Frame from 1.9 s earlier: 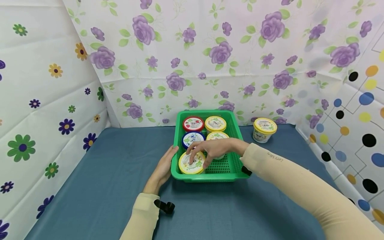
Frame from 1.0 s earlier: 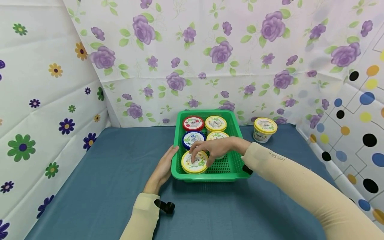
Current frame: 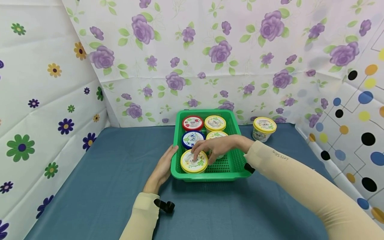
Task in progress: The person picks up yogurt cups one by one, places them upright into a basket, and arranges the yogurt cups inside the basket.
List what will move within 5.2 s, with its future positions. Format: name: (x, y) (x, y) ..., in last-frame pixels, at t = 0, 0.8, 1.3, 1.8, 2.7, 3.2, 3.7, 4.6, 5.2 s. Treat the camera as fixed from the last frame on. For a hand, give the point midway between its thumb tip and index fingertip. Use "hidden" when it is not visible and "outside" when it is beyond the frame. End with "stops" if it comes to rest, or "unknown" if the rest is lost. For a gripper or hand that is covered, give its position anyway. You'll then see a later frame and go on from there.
right hand: (199, 161) (205, 141) (219, 125) (234, 116) (253, 111) (260, 113) (263, 116) (259, 124) (258, 124)

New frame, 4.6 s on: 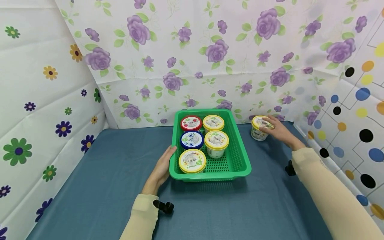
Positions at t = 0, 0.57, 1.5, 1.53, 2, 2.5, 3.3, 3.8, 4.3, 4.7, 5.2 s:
yogurt cup with yellow lid: (261, 128) (261, 128) (261, 128) (261, 128) (261, 127) (262, 126) (260, 123) (260, 123) (258, 116) (251, 113) (240, 115)
right hand: (257, 123) (257, 123) (256, 124) (256, 123) (257, 123) (257, 121) (255, 119) (255, 119) (253, 113) (247, 111) (237, 113)

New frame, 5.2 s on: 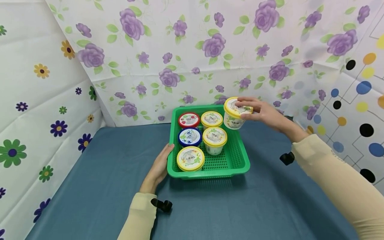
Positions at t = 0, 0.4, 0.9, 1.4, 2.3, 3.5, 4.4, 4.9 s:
yogurt cup with yellow lid: (237, 113) (231, 117) (225, 125) (221, 135) (220, 151) (218, 159) stops
right hand: (235, 110) (230, 114) (225, 122) (221, 131) (218, 146) (216, 158) (221, 159) (219, 160)

